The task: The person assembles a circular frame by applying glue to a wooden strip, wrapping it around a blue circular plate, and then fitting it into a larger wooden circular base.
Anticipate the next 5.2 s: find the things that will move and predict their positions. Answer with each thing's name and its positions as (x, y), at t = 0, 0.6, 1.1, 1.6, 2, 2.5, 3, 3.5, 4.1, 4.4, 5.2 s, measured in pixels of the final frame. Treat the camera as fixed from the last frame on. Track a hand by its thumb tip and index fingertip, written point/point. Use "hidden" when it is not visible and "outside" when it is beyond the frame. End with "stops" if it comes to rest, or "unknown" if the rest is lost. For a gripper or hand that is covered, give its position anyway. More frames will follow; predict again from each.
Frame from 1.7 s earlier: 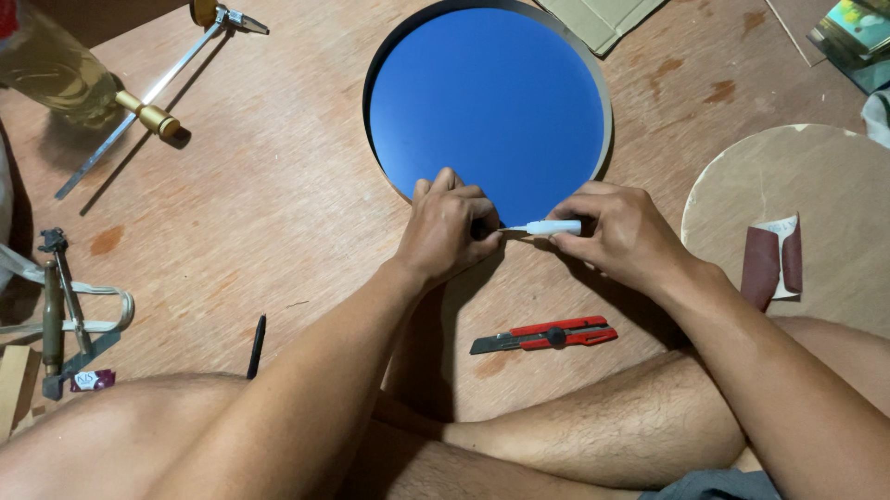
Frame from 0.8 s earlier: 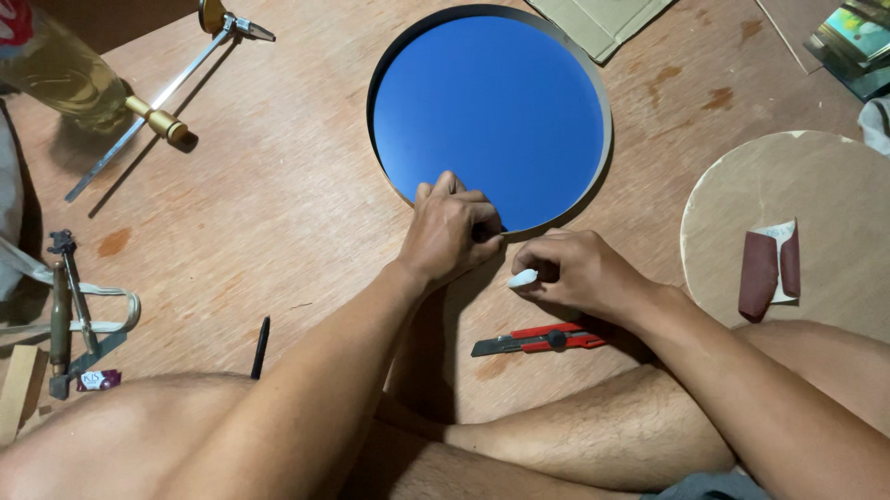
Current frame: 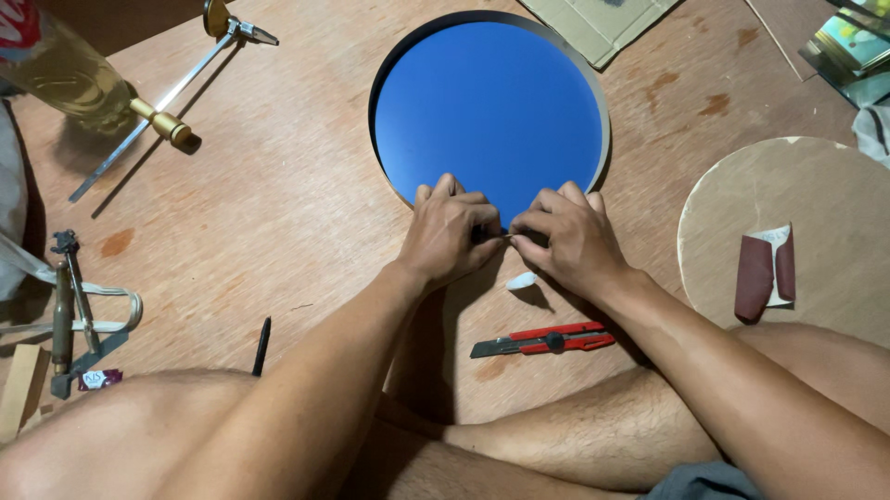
thin wooden strip hoop: (489, 125) (491, 125) (492, 125) (490, 124) (491, 125) (492, 124) (488, 122) (490, 121) (316, 64) (427, 82) (390, 28)
round mirror with blue back: (489, 128) (489, 128) (489, 128) (489, 128) (489, 128) (489, 128) (489, 128) (489, 128) (489, 128) (489, 128) (523, 127)
left hand: (498, 245)/(489, 237) (493, 243)/(489, 237) (494, 244)/(489, 235) (484, 247)/(487, 234) (487, 248)/(486, 238) (488, 238)/(487, 229) (476, 237)/(476, 226) (471, 239)/(470, 231) (304, 191)/(306, 182) (431, 159)/(406, 143) (406, 103)/(391, 102)
right hand: (515, 239)/(515, 232) (519, 240)/(519, 230) (524, 241)/(521, 214) (520, 241)/(516, 229) (519, 240)/(515, 228) (519, 236)/(520, 229) (541, 234)/(530, 203) (539, 227)/(529, 216) (592, 142)/(599, 119) (585, 82)/(592, 71) (612, 63)/(611, 71)

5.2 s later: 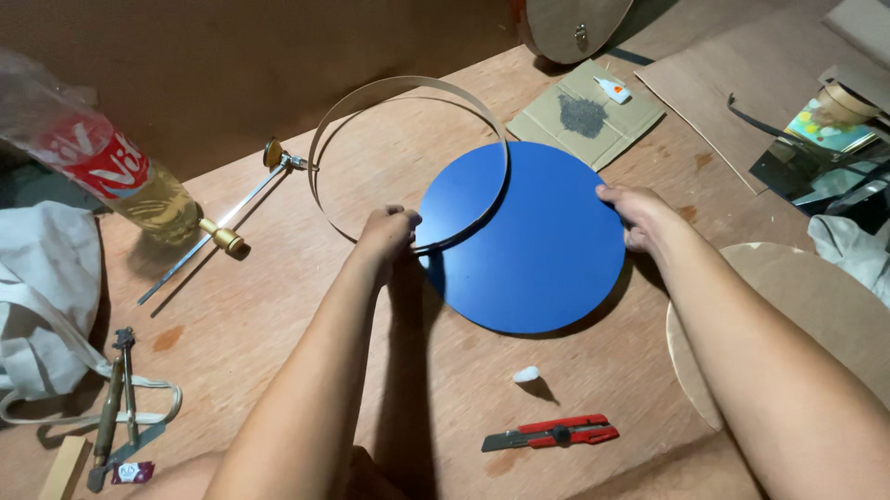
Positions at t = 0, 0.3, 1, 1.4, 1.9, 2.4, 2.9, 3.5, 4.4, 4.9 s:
thin wooden strip hoop: (409, 165) (418, 161) (386, 160) (354, 170) (404, 178) (507, 226) (510, 238) (503, 238) (378, 239) (481, 231)
round mirror with blue back: (520, 237) (507, 211) (481, 192) stops
left hand: (421, 222)/(408, 218) (413, 226)/(393, 211) (375, 242)/(378, 228) (361, 246)/(355, 232) (431, 260)/(434, 255) (487, 311)/(488, 312) (501, 336)/(499, 319) (498, 331)/(499, 320) (469, 297)/(460, 294) (512, 300)/(503, 307)
right hand: (592, 187)/(593, 191) (586, 182)/(586, 190) (569, 178)/(579, 169) (564, 167)/(568, 151) (590, 161)/(593, 168) (529, 302)/(519, 279) (540, 334)/(537, 320) (542, 331)/(543, 317) (532, 300)/(530, 286) (525, 317)/(521, 305)

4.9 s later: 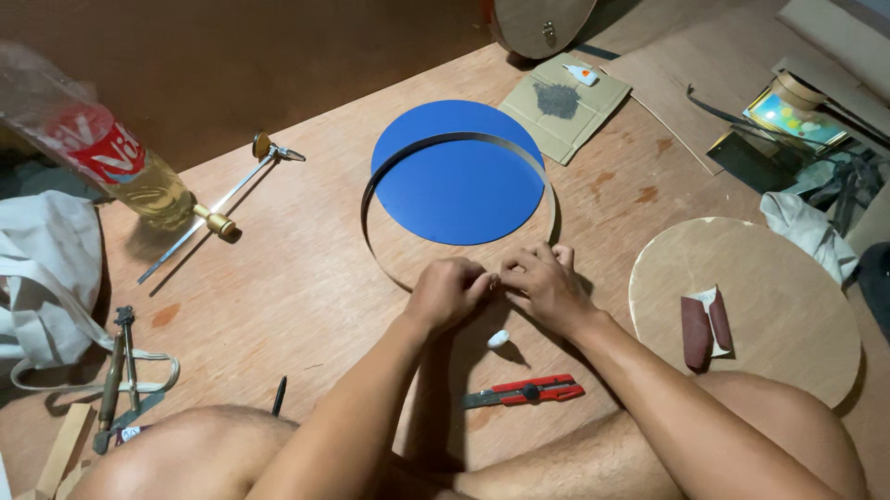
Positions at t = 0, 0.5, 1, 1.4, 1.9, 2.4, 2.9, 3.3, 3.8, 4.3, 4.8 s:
thin wooden strip hoop: (459, 212) (463, 210) (479, 199) (482, 161) (419, 198) (438, 193) (453, 190) (461, 194) (459, 192) (371, 188) (372, 215)
left hand: (489, 275)/(482, 284) (470, 296)/(466, 285) (472, 268)/(462, 266) (432, 174)/(426, 145) (527, 260)/(515, 233) (496, 261)/(507, 243) (495, 243)/(505, 235) (500, 252)/(508, 250) (510, 243)/(498, 247) (419, 258)/(416, 258) (425, 279)/(417, 278)
right hand: (503, 293)/(499, 282) (504, 284)/(501, 276) (507, 272)/(507, 256) (543, 225)/(547, 205) (550, 211)/(540, 204) (518, 221)/(510, 221) (524, 221)/(517, 224) (550, 207)/(545, 229) (546, 210)/(533, 229) (509, 281)/(504, 270) (485, 288)/(494, 279)

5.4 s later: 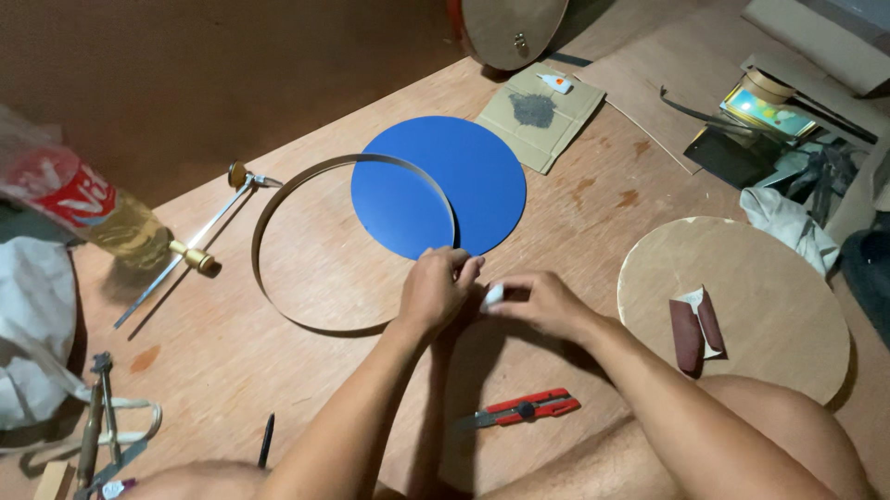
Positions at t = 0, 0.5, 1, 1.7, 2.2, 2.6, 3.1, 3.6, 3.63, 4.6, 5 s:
small white glue bottle: (494, 294) (646, 178) stops
thin wooden strip hoop: (356, 244) (356, 244) (356, 244) (355, 305) (373, 326) (350, 319) (328, 304) (328, 304) (328, 304) (335, 331) (424, 318)
round mirror with blue back: (438, 189) (438, 189) (438, 189) (438, 189) (433, 176) (428, 122) (366, 55) (339, 19) (335, 16) (322, 10) (322, 10)
left hand: (477, 264)/(469, 278) (586, 252)/(581, 241) (525, 260)/(523, 255) (390, 373)/(385, 363) (422, 275)/(409, 237) (374, 202)/(343, 180) (326, 176)/(304, 173) (284, 159)/(276, 155) (283, 158)/(275, 154) (377, 186)/(395, 223) (434, 269)/(434, 278)
right hand: (492, 315)/(489, 296) (630, 189)/(647, 180) (659, 184)/(673, 173) (487, 212)/(500, 202) (508, 183)/(513, 199) (492, 99)/(508, 96) outside outside outside (392, 221)/(400, 208) (511, 271)/(522, 263)

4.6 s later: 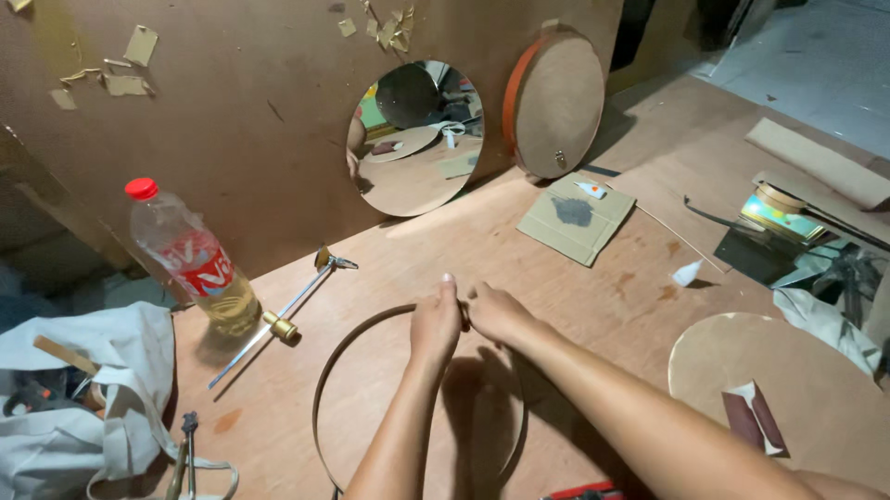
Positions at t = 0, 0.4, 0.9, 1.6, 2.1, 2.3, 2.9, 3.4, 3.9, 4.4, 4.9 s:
thin wooden strip hoop: (420, 407) (487, 400) (523, 397) (527, 367) (535, 364) stops
round plywood disc: (782, 411) (782, 411) (782, 411) (782, 411) (782, 411) (782, 411) (797, 325) (544, 299) (525, 352) (519, 364) (516, 355)
folded maroon sandpaper: (754, 418) (754, 418) (754, 418) (754, 418) (754, 418) (771, 423) (828, 437) (793, 432) (762, 427) stops
left hand: (459, 278)/(467, 309) (507, 354)/(504, 362) (500, 418)/(480, 386) (473, 376)/(436, 357) (555, 382)/(550, 392) (644, 400)/(630, 391) (681, 345)/(679, 322) (444, 333)/(437, 307) (430, 362)/(425, 352) (419, 369)/(417, 359) (412, 376)/(408, 355)
right hand: (463, 307)/(466, 295) (566, 360)/(574, 352) (609, 412)/(616, 412) (612, 373)/(621, 359) (762, 437)/(743, 436) (815, 426)/(820, 416) outside (645, 285)/(648, 261) (611, 343)/(617, 323) (604, 352)/(608, 333) (613, 355)/(621, 336)

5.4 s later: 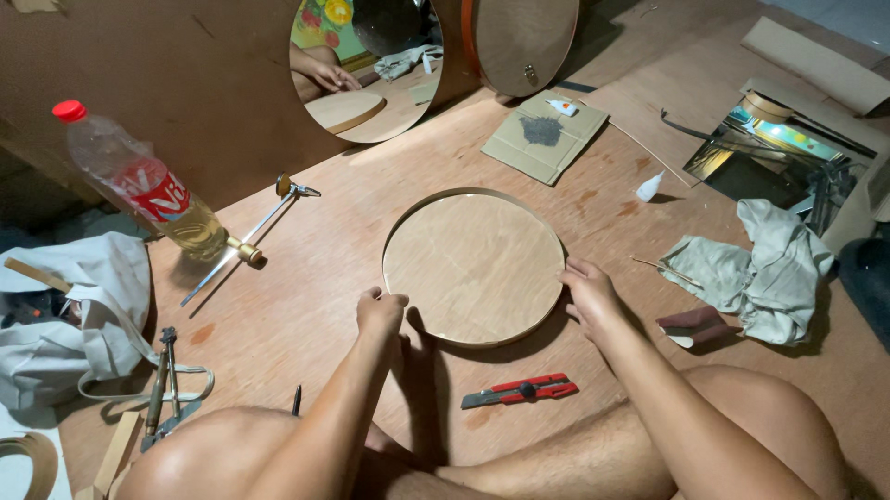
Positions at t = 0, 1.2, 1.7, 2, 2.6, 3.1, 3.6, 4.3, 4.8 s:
thin wooden strip hoop: (474, 268) (481, 262) (470, 246) (470, 235) (474, 243) (476, 250) (476, 257) (475, 270) (476, 265)
round plywood disc: (474, 269) (480, 265) (470, 248) (470, 237) (474, 247) (477, 258) (478, 266) (477, 274) (478, 266)
left hand: (406, 297)/(378, 293) (416, 305)/(395, 298) (407, 302)/(397, 290) (400, 262)/(374, 250) (402, 260)/(373, 257) (401, 273)/(385, 257) (393, 267)/(387, 243) (387, 256)/(382, 257) (400, 262)/(394, 260)
right hand: (553, 271)/(569, 260) (552, 289)/(575, 277) (545, 279)/(550, 282) (545, 243)/(568, 231) (542, 238)/(562, 230) (559, 255)/(568, 236) (562, 259)/(567, 238) (567, 245)/(562, 246) (556, 247)/(558, 238)

